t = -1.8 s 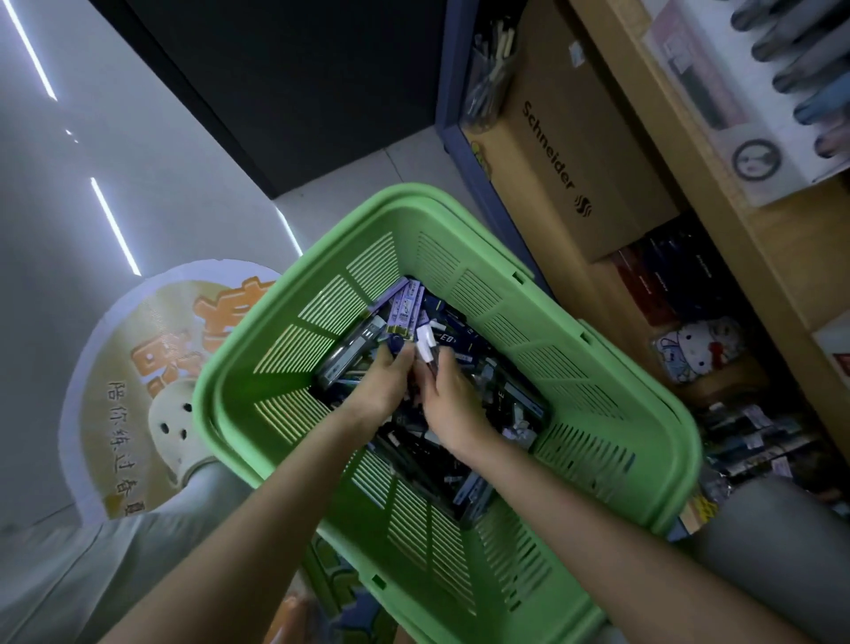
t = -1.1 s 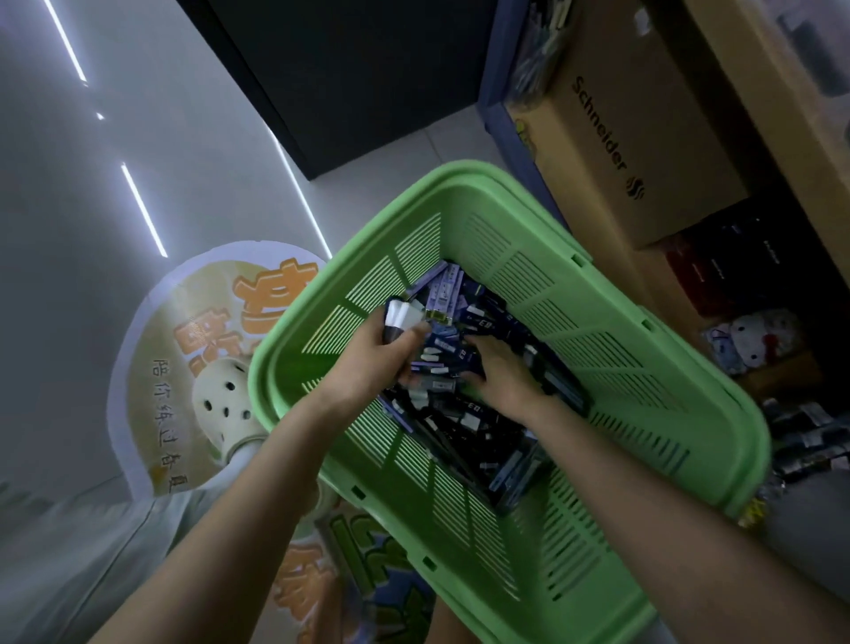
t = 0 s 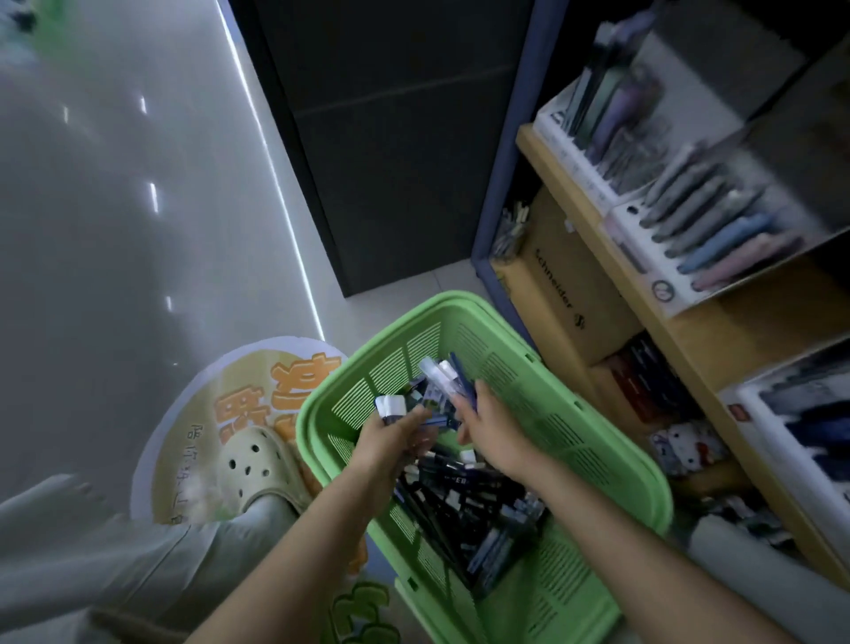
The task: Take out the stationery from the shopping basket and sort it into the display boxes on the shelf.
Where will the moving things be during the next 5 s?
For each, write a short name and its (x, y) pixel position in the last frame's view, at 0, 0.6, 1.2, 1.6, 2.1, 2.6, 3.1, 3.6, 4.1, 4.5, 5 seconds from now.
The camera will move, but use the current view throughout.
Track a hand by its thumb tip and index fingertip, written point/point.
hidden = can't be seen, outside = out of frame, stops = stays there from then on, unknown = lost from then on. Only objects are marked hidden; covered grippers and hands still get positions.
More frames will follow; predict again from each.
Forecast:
dark blue pencil lead case: (464, 378) (523, 338) outside hidden outside outside outside stops
slim clear pencil lead case: (445, 381) (458, 357) (818, 461) outside outside outside outside outside hidden hidden hidden
left hand: (427, 412)/(431, 418) (463, 350)/(466, 340) outside outside outside outside outside outside outside outside outside
right hand: (452, 391)/(456, 396) (509, 372)/(510, 375) outside unknown

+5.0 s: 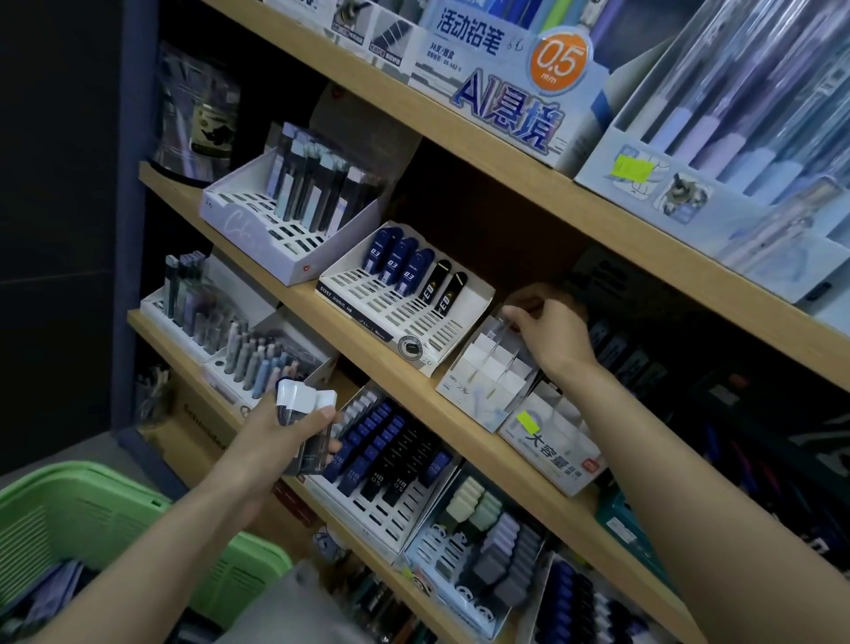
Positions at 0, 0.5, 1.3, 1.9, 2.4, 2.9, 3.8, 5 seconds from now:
white-capped pencil lead case: hidden hidden (315, 427) (596, 360) (579, 364) (580, 364) (560, 384) (582, 394)
white-capped pencil lead case: hidden hidden (283, 419) (332, 439) (355, 451) (361, 459) (361, 458) (460, 376)
left hand: (332, 405)/(330, 393) (336, 404)/(327, 388) (329, 397)/(340, 380) (372, 419)/(357, 443) (397, 431)/(377, 454) (406, 442)/(384, 457) (409, 440)/(392, 449) (320, 417)/(335, 417)
right hand: (506, 301)/(509, 314) (503, 312)/(508, 296) (330, 382)/(324, 391) (609, 342)/(610, 348) (589, 338)/(590, 327) (592, 339)/(592, 327) (562, 365)/(564, 356) (463, 348)/(475, 330)

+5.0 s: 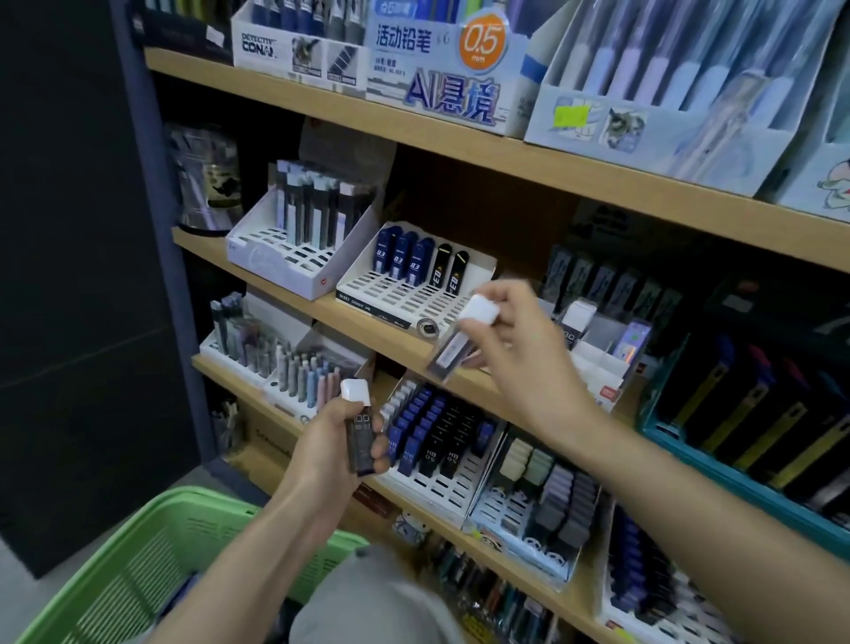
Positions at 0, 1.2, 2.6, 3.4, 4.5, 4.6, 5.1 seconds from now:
white-capped pencil lead case: (462, 337) (569, 320) hidden hidden hidden hidden hidden
white-capped pencil lead case: (359, 426) (446, 393) (564, 332) hidden hidden hidden hidden
dark blue pencil lead case: hidden (432, 388) (464, 391) (444, 290) (381, 245) (381, 245) (376, 251)
left hand: (358, 401)/(370, 399) (452, 369)/(462, 371) (465, 387)/(478, 373) (394, 317)/(383, 310) (375, 317)/(385, 296) stops
right hand: (459, 313)/(466, 294) (561, 302)/(566, 283) (564, 312)/(569, 299) (453, 291)/(453, 272) (381, 225)/(380, 211) (380, 225)/(380, 211) (380, 223)/(375, 216)

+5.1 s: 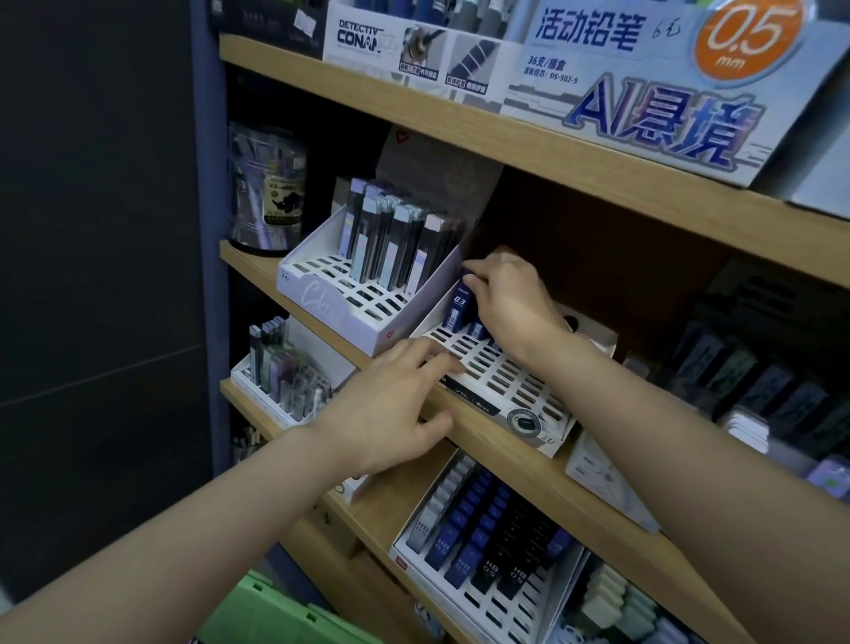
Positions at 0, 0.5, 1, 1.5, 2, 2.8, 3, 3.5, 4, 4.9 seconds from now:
left hand: (457, 407)/(468, 362) (459, 407)/(472, 357) (252, 577)/(239, 563) outside outside outside outside outside outside outside
right hand: (470, 269)/(462, 257) (475, 286)/(466, 260) (352, 432)/(354, 419) outside outside outside outside outside outside outside

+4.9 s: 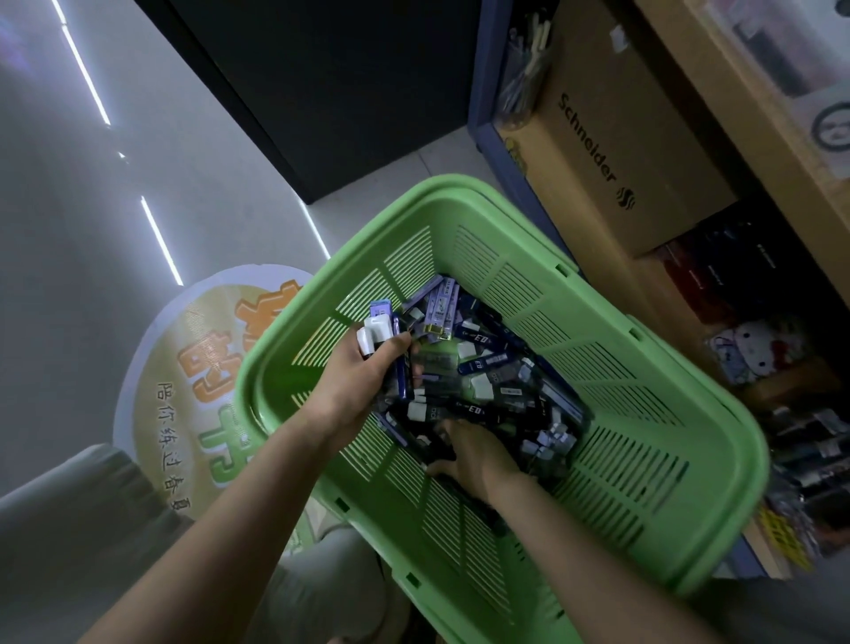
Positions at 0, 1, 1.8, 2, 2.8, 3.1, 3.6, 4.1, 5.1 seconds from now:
bunch of white, purple and blue lead cases: (384, 347) (402, 382) hidden hidden hidden hidden hidden hidden hidden
left hand: (406, 335)/(404, 333) (500, 372)/(471, 355) unknown
right hand: (424, 462)/(438, 425) (505, 316)/(480, 321) unknown

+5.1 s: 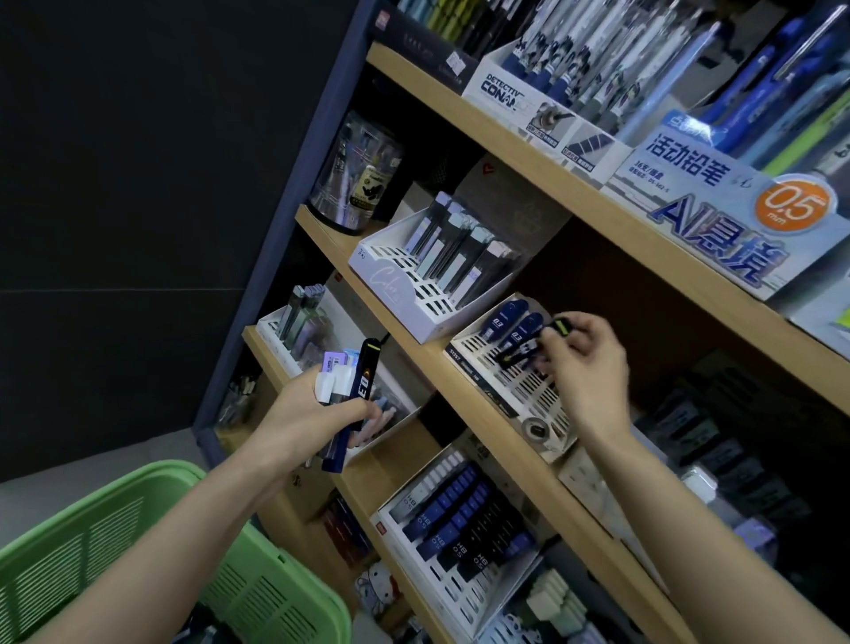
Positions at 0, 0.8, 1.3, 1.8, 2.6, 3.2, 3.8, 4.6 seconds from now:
black 2B pencil lead case: (533, 344) (592, 387) (592, 390) (585, 393) (594, 398) stops
black 2B pencil lead case: (363, 382) (420, 419) (418, 421) (421, 426) (450, 441) (567, 366) (558, 363) (561, 368)
bunch of white, purple and blue lead cases: (336, 390) (391, 422) (390, 423) (393, 428) (413, 440) (402, 433) (400, 429) (411, 434)
left hand: (375, 408)/(354, 404) (430, 444)/(408, 431) (425, 445)/(407, 430) (427, 454)/(407, 441) (448, 461)/(448, 431) (429, 448)/(416, 440) (429, 447)/(408, 437) (451, 455)/(437, 431)
right hand: (547, 327)/(552, 314) (602, 365)/(602, 359) (609, 371)/(608, 359) (609, 376)/(605, 361) (451, 407)/(450, 403) (581, 338)/(591, 360) (564, 339)/(562, 332) (452, 405)/(451, 410)

